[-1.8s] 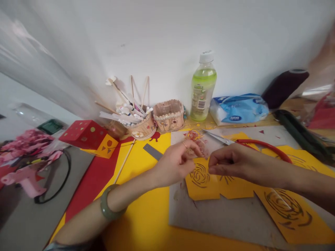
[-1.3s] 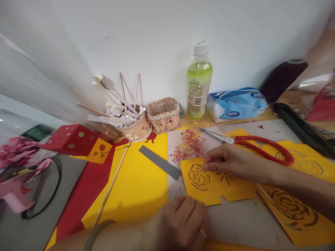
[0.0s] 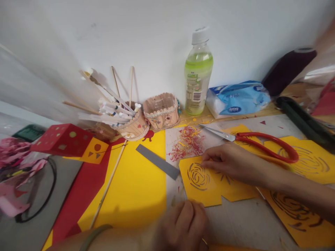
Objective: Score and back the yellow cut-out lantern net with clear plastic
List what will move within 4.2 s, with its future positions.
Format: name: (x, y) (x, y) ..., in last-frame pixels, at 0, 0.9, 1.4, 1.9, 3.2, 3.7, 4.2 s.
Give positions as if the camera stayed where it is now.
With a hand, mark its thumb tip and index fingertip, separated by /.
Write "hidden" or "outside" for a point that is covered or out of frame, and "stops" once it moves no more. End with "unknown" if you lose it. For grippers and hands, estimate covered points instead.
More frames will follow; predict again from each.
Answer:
left hand: (200, 218)/(203, 208) (202, 220)/(203, 210) (199, 205)/(199, 209) (201, 207)/(203, 209) (204, 207)/(204, 194) (204, 209)/(199, 191) (199, 213)/(193, 199)
right hand: (201, 162)/(205, 170) (200, 162)/(207, 171) (202, 161)/(204, 169) (202, 162)/(208, 165) (240, 212)/(206, 197) (247, 201)/(214, 185) (215, 183)/(215, 189)

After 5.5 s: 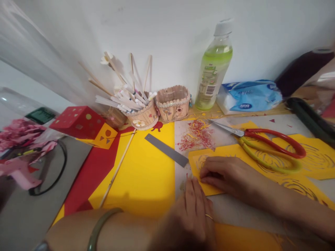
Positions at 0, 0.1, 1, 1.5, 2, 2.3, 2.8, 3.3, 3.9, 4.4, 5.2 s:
left hand: (211, 200)/(204, 190) (211, 200)/(204, 190) (211, 201)/(205, 191) (212, 201)/(205, 191) (211, 202)/(205, 190) (211, 202)/(205, 191) (210, 202)/(205, 191) (210, 202)/(204, 190) (210, 201)/(204, 188) (210, 202)/(204, 191) (213, 207)/(207, 195)
right hand: (205, 174)/(203, 181) (206, 174)/(204, 182) (204, 176)/(203, 181) (204, 175)/(203, 181) (205, 175)/(203, 180) (204, 175)/(202, 180) (206, 176)/(205, 183) (204, 174)/(205, 181) (204, 169)/(202, 176) (206, 166)/(209, 175) (315, 143)/(290, 141)

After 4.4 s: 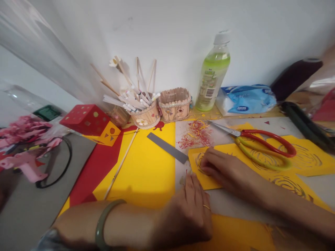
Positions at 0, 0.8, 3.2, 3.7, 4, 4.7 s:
yellow cut-out paper lantern net: (232, 151) (232, 151) (232, 151) (232, 151) (232, 151) (230, 166)
small clear plastic sheet: hidden (207, 165) (207, 165) (207, 165) (207, 165) (215, 165)
left hand: (208, 195)/(203, 185) (210, 198)/(205, 189) (210, 194)/(205, 187) (210, 197)/(205, 187) (210, 197)/(204, 187) (216, 198)/(210, 191)
right hand: (205, 162)/(208, 171) (303, 142)/(282, 141) unknown

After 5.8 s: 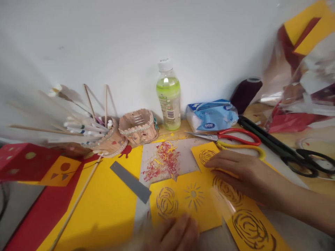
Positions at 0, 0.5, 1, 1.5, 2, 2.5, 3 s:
small clear plastic sheet: (224, 201) (212, 194) (198, 192) stops
left hand: (193, 242)/(194, 229) (193, 234)/(193, 226) (187, 234)/(190, 225) (184, 215)/(189, 206) (185, 215)/(188, 206) (186, 205)/(182, 203) (185, 207)/(182, 190)
right hand: (216, 171)/(206, 171) (213, 201)/(198, 182) (214, 198)/(198, 179) stops

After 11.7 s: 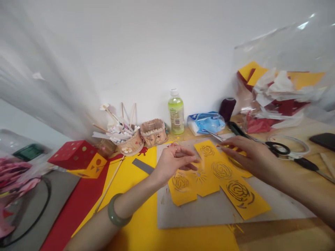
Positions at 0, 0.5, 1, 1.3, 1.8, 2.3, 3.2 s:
scissors with red and yellow handles: (229, 146) (237, 143) stops
small clear plastic sheet: (196, 159) (209, 140) (196, 152) (191, 156) (188, 159) (188, 158) (188, 154)
left hand: (197, 158)/(194, 156) (187, 167)/(186, 159) (189, 152)/(188, 150) (201, 163)/(195, 163) (204, 160)/(202, 172) (200, 159)/(202, 171) (200, 161)/(183, 145)
right hand: (223, 149)/(220, 147) (210, 139)/(211, 142) (201, 153)/(204, 157) (195, 154)/(194, 158) (191, 154)/(191, 161) (192, 153)/(190, 159) (194, 153)/(188, 157)

